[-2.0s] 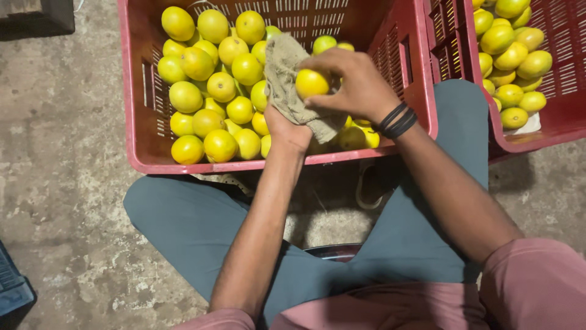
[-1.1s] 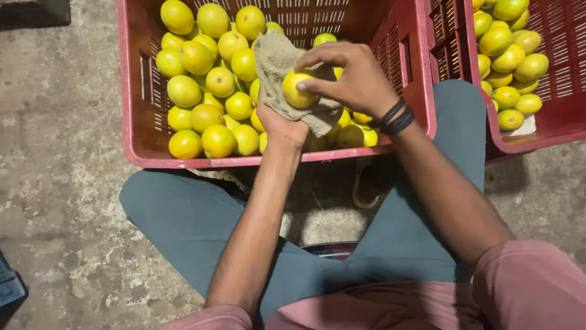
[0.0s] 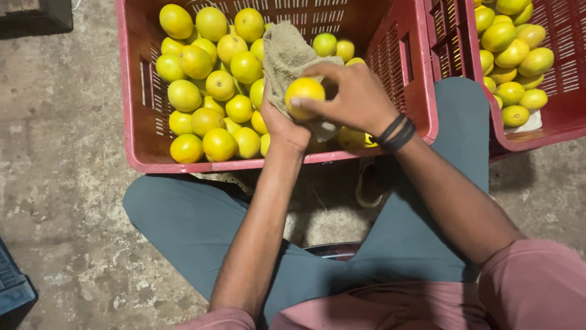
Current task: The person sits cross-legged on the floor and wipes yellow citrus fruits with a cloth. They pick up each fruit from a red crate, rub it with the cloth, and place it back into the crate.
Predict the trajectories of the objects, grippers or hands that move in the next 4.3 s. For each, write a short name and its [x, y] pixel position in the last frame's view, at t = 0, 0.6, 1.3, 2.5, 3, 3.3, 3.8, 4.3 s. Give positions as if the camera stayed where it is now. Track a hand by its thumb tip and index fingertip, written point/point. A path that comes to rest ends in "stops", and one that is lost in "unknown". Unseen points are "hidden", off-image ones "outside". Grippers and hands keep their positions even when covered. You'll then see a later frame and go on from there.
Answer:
grey-beige cloth: [291, 69] [295, 73] [298, 68] [288, 81] [296, 89] [295, 82] [294, 84] [291, 80]
yellow citrus fruit: [304, 97] [311, 115] [306, 108] [303, 84] [309, 78] [307, 92] [309, 92] [311, 102]
left hand: [267, 77]/[286, 59] [274, 80]/[297, 66] [274, 78]/[299, 64] [266, 84]/[287, 64] stops
right hand: [298, 102]/[308, 78] [319, 130]/[303, 101] [311, 115]/[309, 84] [302, 101]/[303, 63] [315, 84]/[317, 59] [308, 105]/[312, 74] [307, 107]/[311, 70] [320, 126]/[298, 83]

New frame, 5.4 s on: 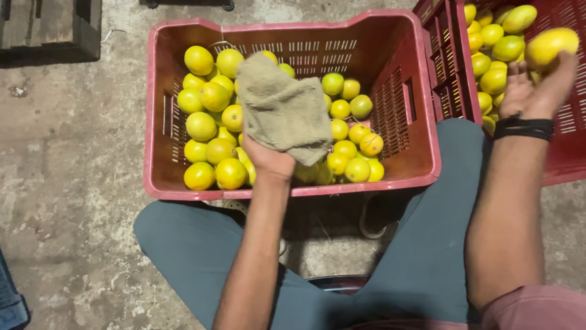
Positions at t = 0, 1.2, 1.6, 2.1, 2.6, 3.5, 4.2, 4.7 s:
grey-beige cloth: [284, 108] [263, 102] [277, 113] [297, 114] [296, 114] [289, 110] [294, 110] [294, 116]
yellow citrus fruit: [551, 48] [501, 125] stops
yellow-green citrus fruit: hidden [302, 174] [345, 110] [312, 125] [314, 117] [309, 127] [311, 128] [313, 111]
left hand: [246, 109]/[265, 85] [223, 108]/[244, 84] [240, 108]/[259, 86] [271, 115]/[296, 98] [269, 114]/[292, 95] [267, 120]/[286, 99] [281, 117]/[301, 104] [275, 116]/[293, 99]
right hand: [570, 51]/[550, 48] [318, 183]/[292, 164] [344, 126]/[341, 93] [323, 147]/[316, 108] [313, 129]/[317, 101] [308, 145]/[301, 109] [312, 144]/[303, 111] [307, 123]/[313, 96]

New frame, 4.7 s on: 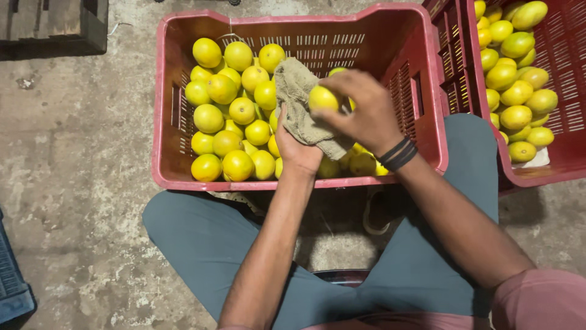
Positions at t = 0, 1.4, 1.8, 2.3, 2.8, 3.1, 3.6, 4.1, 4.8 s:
grey-beige cloth: [302, 106] [292, 85] [298, 96] [299, 89] [286, 92] [300, 95] [305, 94] [299, 98] [301, 98]
yellow-green citrus fruit: [323, 101] [305, 114] [311, 114] [306, 137] [299, 117] [309, 128] [308, 146] [312, 118] [317, 118]
left hand: [283, 107]/[302, 89] [277, 103]/[297, 86] [278, 103]/[298, 84] [276, 105]/[298, 89] [270, 108]/[288, 89] [277, 107]/[298, 89] stops
right hand: [317, 113]/[325, 85] [305, 130]/[308, 87] [314, 102]/[319, 85] [299, 146]/[293, 113] [300, 132]/[301, 96] [316, 133]/[312, 106] [311, 161]/[299, 128] [312, 126]/[307, 96] [315, 128]/[312, 95]

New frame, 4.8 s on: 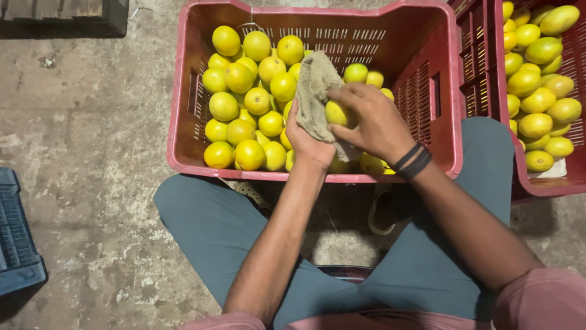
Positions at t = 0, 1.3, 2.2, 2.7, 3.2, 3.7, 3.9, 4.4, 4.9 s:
grey-beige cloth: [317, 95] [313, 95] [318, 95] [325, 102] [276, 86] [265, 83] [271, 87] [323, 110] [325, 98]
yellow-green citrus fruit: [340, 112] [330, 116] [335, 114] [379, 112] [562, 68] stops
yellow-green citrus fruit: hidden hidden hidden hidden hidden hidden [331, 114] [350, 104] [335, 132]
left hand: [294, 102]/[314, 84] [293, 101]/[308, 82] [298, 99]/[321, 85] [290, 97]/[309, 79] [235, 92]/[256, 64] [223, 93]/[247, 64] [227, 93]/[249, 65] [288, 106]/[311, 85] [296, 107]/[322, 95]
right hand: [332, 125]/[330, 92] [328, 127]/[328, 94] [332, 131]/[334, 96] [389, 122]/[384, 96] [548, 30]/[511, 30] [310, 129]/[304, 111] [322, 127]/[319, 109] [351, 123]/[357, 81] [332, 147]/[329, 115]

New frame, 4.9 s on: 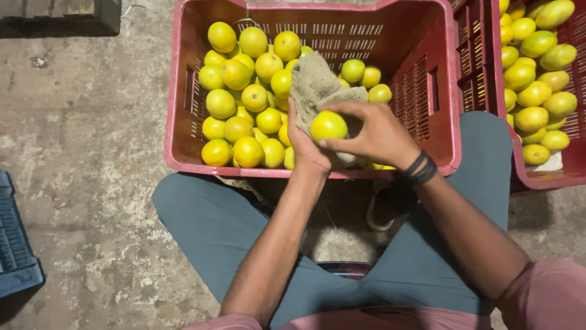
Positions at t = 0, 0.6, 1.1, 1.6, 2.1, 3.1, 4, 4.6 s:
grey-beige cloth: [319, 93] [317, 98] [319, 109] [319, 101] [318, 103] [332, 110] [335, 123] [326, 100]
yellow-green citrus fruit: [329, 128] [334, 118] [334, 109] [329, 141] [338, 119] [346, 115] [339, 91] [339, 122]
left hand: [289, 103]/[316, 91] [291, 105]/[315, 85] [299, 107]/[317, 89] [300, 105]/[330, 96] [303, 109]/[319, 90] [309, 102]/[332, 87] [306, 101]/[330, 89] [303, 100]/[327, 87]
right hand: [325, 143]/[323, 110] [333, 137]/[335, 99] [345, 114]/[349, 84] [338, 142]/[335, 125] [335, 134]/[342, 103] [353, 104]/[355, 95] [341, 113]/[346, 74] [331, 119]/[336, 101]

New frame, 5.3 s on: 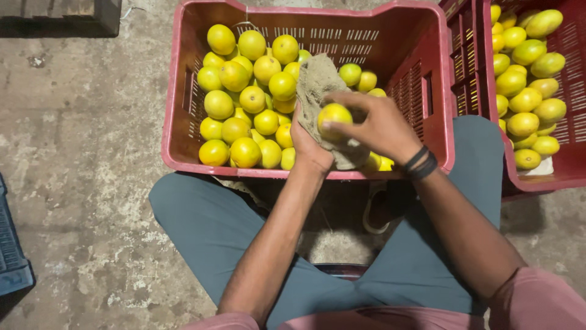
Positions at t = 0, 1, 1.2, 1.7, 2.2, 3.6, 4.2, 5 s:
grey-beige cloth: [322, 97] [315, 106] [315, 95] [310, 98] [317, 108] [319, 101] [310, 104] [318, 111]
yellow-green citrus fruit: [335, 122] [339, 109] [334, 134] [328, 105] [335, 98] [334, 109] [330, 113] [333, 104]
right hand: [328, 127]/[329, 98] [333, 130]/[324, 93] [333, 150]/[319, 116] [326, 127]/[326, 91] [334, 104]/[338, 82] [330, 127]/[333, 90] [325, 127]/[328, 93] [328, 105]/[334, 81]

